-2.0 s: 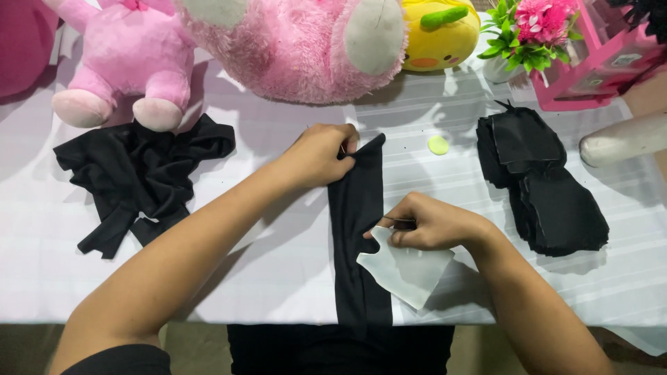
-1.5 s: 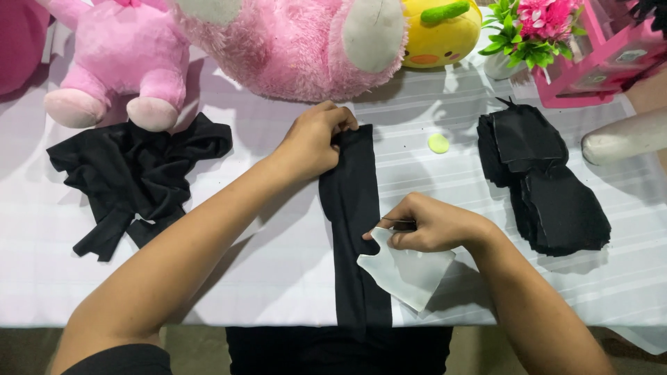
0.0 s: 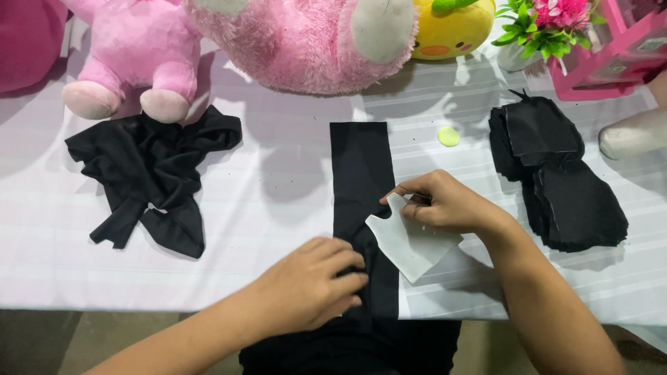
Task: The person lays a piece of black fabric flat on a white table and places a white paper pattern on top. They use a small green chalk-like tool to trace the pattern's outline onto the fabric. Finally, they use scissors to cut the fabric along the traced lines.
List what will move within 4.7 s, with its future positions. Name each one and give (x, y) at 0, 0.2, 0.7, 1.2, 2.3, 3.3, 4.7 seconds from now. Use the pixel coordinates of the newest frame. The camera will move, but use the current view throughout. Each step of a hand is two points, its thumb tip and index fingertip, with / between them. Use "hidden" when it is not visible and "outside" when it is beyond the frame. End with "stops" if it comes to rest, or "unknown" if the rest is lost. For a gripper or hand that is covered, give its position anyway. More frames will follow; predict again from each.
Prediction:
white paper pattern: (413, 237) (409, 202) (391, 177) (362, 179) (349, 159) (354, 156) (350, 152)
small black thread snips: (418, 199) (440, 164) (437, 145) (405, 143) (392, 173) (392, 169) (381, 175)
left hand: (361, 298)/(363, 280) (368, 327)/(383, 304) (359, 311)/(371, 289) (340, 184)/(346, 135) (342, 213)/(337, 123) (340, 209)/(331, 114) (340, 205)/(339, 137)
right hand: (409, 210)/(382, 210) (414, 174)/(408, 177) (407, 155)/(422, 155) (387, 154)/(400, 143) (370, 188)/(374, 152) (379, 176)/(371, 145) (367, 182)/(364, 154)

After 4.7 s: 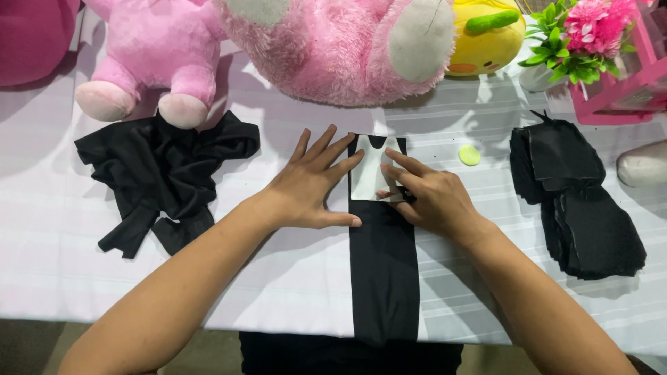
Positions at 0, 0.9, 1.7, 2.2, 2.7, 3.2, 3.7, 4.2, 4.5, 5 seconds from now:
left hand: (365, 225)/(365, 154) (364, 226)/(363, 153) (365, 226)/(365, 156) (365, 225)/(364, 155) (351, 193)/(351, 173) (371, 215)/(369, 141) (373, 221)/(362, 150) (373, 221)/(362, 145) (374, 222)/(363, 151) (356, 181)/(361, 170)

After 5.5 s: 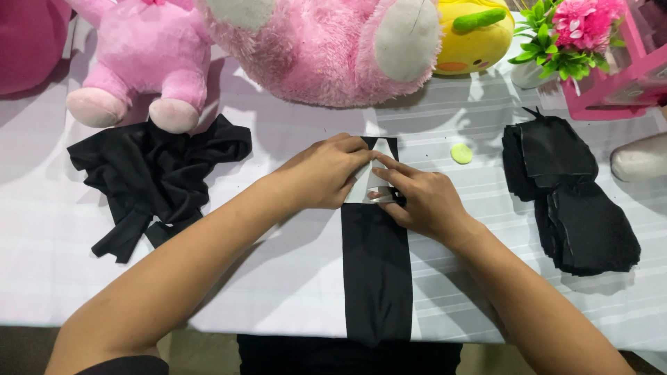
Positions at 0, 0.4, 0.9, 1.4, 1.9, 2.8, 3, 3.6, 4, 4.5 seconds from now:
small black thread snips: (394, 194) (422, 169) (455, 175) (447, 184) stops
round green chalk: (462, 153) (462, 153) (462, 153) (462, 153) (459, 149) (399, 134) (396, 139) (409, 141) (405, 140) (402, 140)
left hand: (354, 176)/(372, 160) (357, 180)/(381, 159) (367, 182)/(377, 160) (367, 183)/(375, 160) (365, 181)/(376, 156) (373, 189)/(377, 158) stops
right hand: (381, 198)/(376, 173) (401, 166)/(407, 155) (448, 181)/(451, 162) (462, 206)/(479, 174) (457, 152)/(465, 137) (399, 144)/(397, 126) (398, 146)/(395, 128) (413, 150)/(408, 135) (411, 144)/(405, 127) (414, 147)/(404, 141)

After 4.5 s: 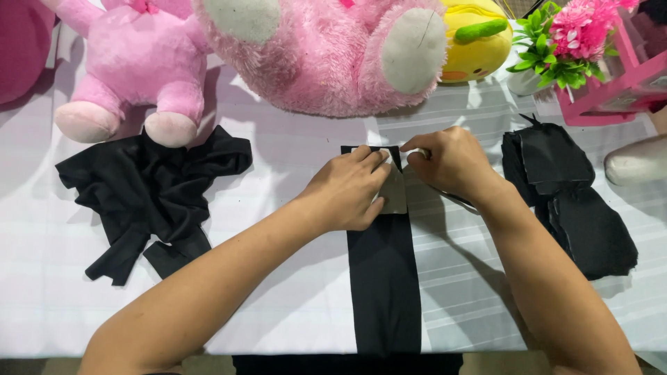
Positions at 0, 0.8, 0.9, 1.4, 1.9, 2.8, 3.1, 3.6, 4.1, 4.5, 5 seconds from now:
round green chalk: (407, 149) (401, 148) (399, 146) (399, 146) (400, 154) (401, 157) (402, 159) (410, 141) (398, 147) (394, 139) (388, 140)
left hand: (382, 200)/(388, 165) (387, 200)/(387, 169) (386, 200)/(387, 169) (385, 195)/(388, 173) (384, 197)/(385, 177) (385, 197)/(388, 176) (385, 197)/(388, 174) (385, 198)/(388, 172) (383, 197)/(387, 176) (381, 199)/(383, 178) (381, 200)/(380, 184)
right hand: (418, 155)/(407, 150) (402, 153)/(402, 132) (401, 152)/(401, 131) (400, 152)/(402, 136) (402, 156)/(402, 142) (404, 161)/(398, 148) (405, 163)/(401, 152) (414, 144)/(411, 124) (402, 146)/(406, 147) (399, 139)/(396, 136) (391, 140)/(387, 137)

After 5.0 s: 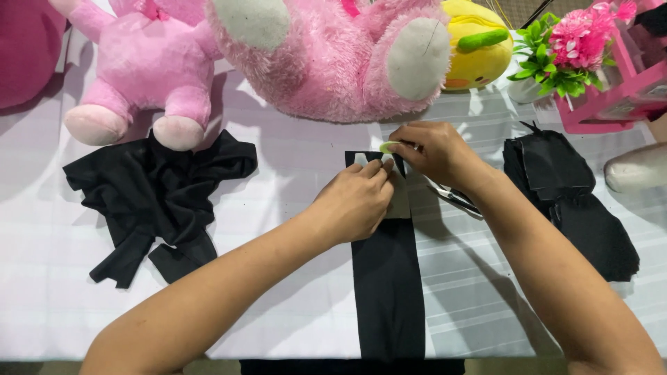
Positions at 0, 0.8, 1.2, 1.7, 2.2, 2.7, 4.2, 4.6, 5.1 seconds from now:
left hand: (383, 205)/(382, 189) (380, 205)/(378, 191) (378, 204)/(380, 188) (384, 203)/(387, 183) (384, 206)/(384, 186) (386, 205)/(379, 183) (368, 189)/(365, 176) (368, 192)/(363, 174) (358, 190)/(360, 174)
right hand: (393, 147)/(389, 143) (393, 149)/(394, 148) (394, 146)/(395, 147) (402, 141)/(402, 142) (400, 143)/(401, 145) (394, 146)/(397, 146) (396, 149)/(400, 153) stops

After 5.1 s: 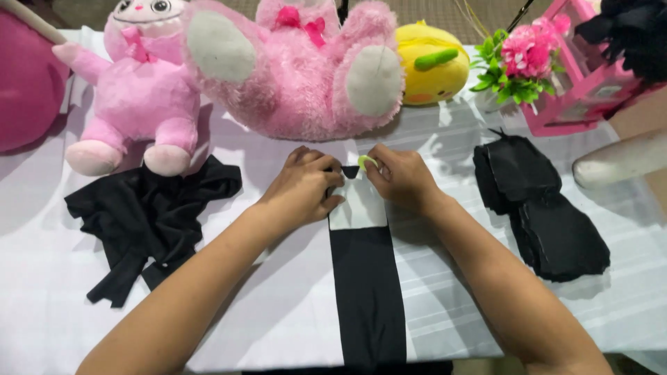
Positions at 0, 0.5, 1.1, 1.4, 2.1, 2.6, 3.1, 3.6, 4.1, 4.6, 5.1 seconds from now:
round green chalk: (366, 162) (369, 161) (353, 164) (350, 164) (347, 166) (348, 173) (361, 160) (354, 170) hidden hidden hidden
right hand: (367, 163)/(376, 168) (373, 162)/(377, 163) (357, 165)/(358, 158) (351, 163)/(355, 154) (348, 163)/(346, 158) (349, 166)/(346, 163) (364, 157)/(362, 148) (358, 163)/(352, 161) (357, 168)/(357, 172) (361, 167)/(357, 168) (362, 164)/(356, 163)

